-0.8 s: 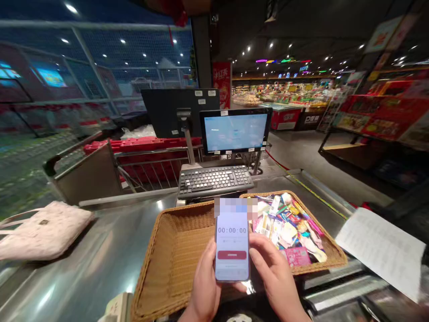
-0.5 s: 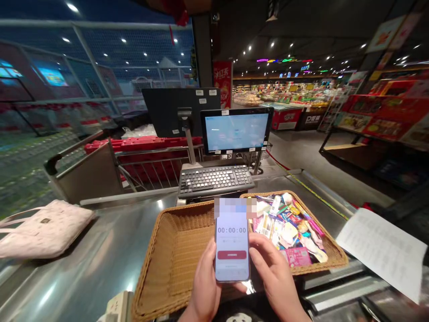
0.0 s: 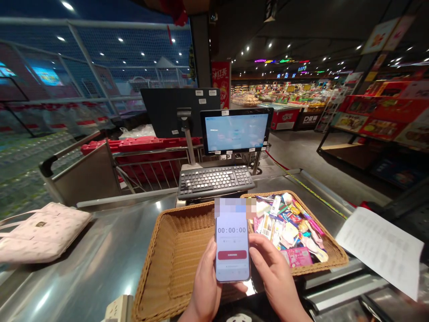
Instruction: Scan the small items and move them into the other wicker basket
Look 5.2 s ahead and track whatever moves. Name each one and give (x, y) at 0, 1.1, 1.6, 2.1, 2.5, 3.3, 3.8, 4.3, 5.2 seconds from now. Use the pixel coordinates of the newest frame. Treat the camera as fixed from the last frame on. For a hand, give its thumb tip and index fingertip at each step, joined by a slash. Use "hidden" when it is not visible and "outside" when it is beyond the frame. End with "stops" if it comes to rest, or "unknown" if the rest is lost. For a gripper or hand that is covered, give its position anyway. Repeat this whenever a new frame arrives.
smartphone: (232, 243) (259, 261) (339, 301) (365, 321) outside outside outside outside (361, 317)
black handheld barcode scanner: hidden (371, 311) outside outside outside outside (313, 261) (273, 250) (242, 245)
left hand: (219, 242)/(228, 235) (249, 253)/(262, 252) (325, 284)/(325, 280) (358, 306)/(355, 315) (352, 311)/outside outside (317, 309)/(309, 300) (278, 296)/(271, 288) (251, 286)/(244, 280)
right hand: (250, 247)/(246, 244) (310, 281)/(306, 272) unknown

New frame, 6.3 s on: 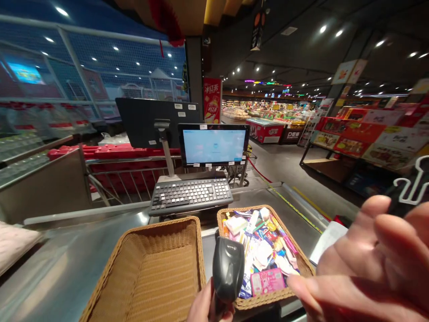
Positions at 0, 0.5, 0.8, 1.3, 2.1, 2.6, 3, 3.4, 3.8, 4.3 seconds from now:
black handheld barcode scanner: (213, 260) (217, 255) (255, 268) (293, 274) (283, 256) (278, 259) (261, 260) (245, 257) (242, 256) (230, 249)
flat blue, white and brown packet: (240, 251) (240, 251) (240, 251) (240, 251) (244, 247) (246, 244) (241, 233) (233, 227) (227, 228) (204, 232)

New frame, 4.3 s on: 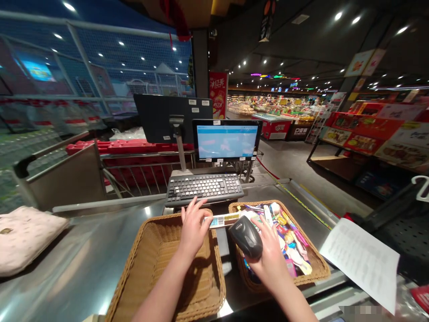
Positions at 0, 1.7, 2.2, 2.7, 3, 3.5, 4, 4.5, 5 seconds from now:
black handheld barcode scanner: (246, 238) (228, 242) (271, 214) (276, 198) (268, 201) (237, 218) (228, 223) (230, 219) (223, 225)
flat blue, white and brown packet: (225, 220) hidden (186, 296) stops
small pink and white box: (248, 217) (248, 217) (248, 217) (249, 216) (250, 211) (220, 196) (214, 199) (210, 204) (198, 225)
right hand: (253, 251)/(246, 227) (232, 257)/(227, 232) (267, 225)/(266, 225) (273, 206)/(271, 204) (268, 211)/(265, 203) (241, 231)/(239, 207) (232, 237)/(227, 213) (233, 232)/(230, 212) (226, 238)/(223, 217)

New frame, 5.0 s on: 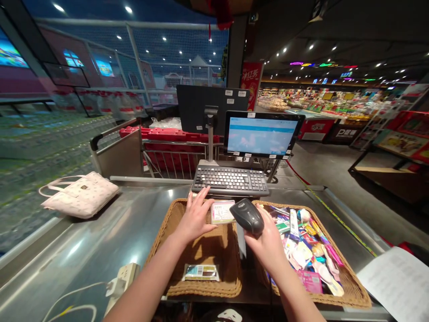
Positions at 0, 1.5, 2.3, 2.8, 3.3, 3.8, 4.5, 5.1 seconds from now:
black handheld barcode scanner: (247, 217) (291, 227) (332, 228) (303, 224) (276, 218) (275, 217) (264, 215) (253, 218)
small pink and white box: (223, 212) (210, 259) stops
slim green packet: hidden hidden (283, 223) (270, 196) (257, 185) (255, 183) (241, 189) (223, 208)
left hand: (214, 224)/(215, 203) (232, 238)/(227, 231) (284, 230)/(279, 222) (258, 202)/(258, 194) (243, 190)/(243, 181) (241, 189)/(241, 180) (229, 195)/(228, 187) (212, 213)/(214, 205)
right hand: (250, 230)/(249, 209) (289, 239)/(287, 224) (326, 236)/(328, 221) (301, 235)/(305, 216) (278, 232)/(278, 209) (277, 231)/(279, 208) (268, 231)/(268, 208) (256, 232)/(254, 210)

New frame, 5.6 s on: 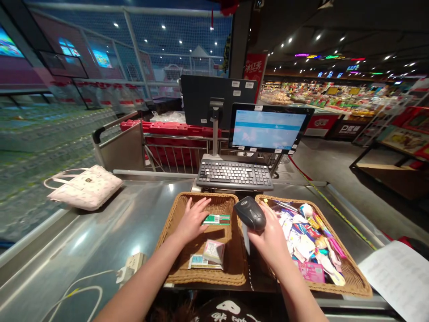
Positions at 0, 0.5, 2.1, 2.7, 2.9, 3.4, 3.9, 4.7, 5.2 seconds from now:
black handheld barcode scanner: (250, 215) (251, 215) (336, 226) (336, 229) (331, 231) (285, 221) (279, 219) (258, 212) (248, 207)
slim green packet: (216, 219) (199, 238) hidden (196, 247) stops
slim white packet with blue end: (285, 220) (285, 220) (285, 220) (286, 217) (285, 208) (266, 184) (262, 186) (217, 205) (201, 235)
left hand: (206, 223)/(210, 218) (191, 246)/(196, 234) unknown
right hand: (252, 226)/(251, 208) (253, 228)/(251, 208) (330, 233)/(340, 215) (329, 238)/(342, 218) (325, 239)/(337, 219) (289, 236)/(289, 211) (283, 234)/(280, 210) (261, 225)/(257, 205) (251, 220)/(247, 203)

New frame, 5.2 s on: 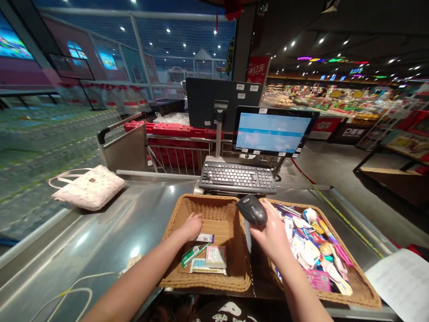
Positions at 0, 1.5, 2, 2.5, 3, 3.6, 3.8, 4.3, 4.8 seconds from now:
black handheld barcode scanner: (252, 211) (342, 207) (328, 201) (327, 205) (312, 207) (288, 209) (288, 211) (285, 208) (275, 208)
slim white packet with blue end: (203, 238) (216, 241) stops
slim white packet with blue end: hidden hidden (287, 219) (291, 222) (275, 200) (263, 178) (264, 178) (259, 185) (226, 208)
right hand: (254, 225)/(251, 207) (337, 217)/(337, 204) (325, 214)/(324, 199) (323, 218)/(324, 202) (311, 220)/(314, 201) (290, 224)/(288, 203) (291, 225)/(287, 206) (287, 222)/(285, 203) (279, 221)/(276, 203)

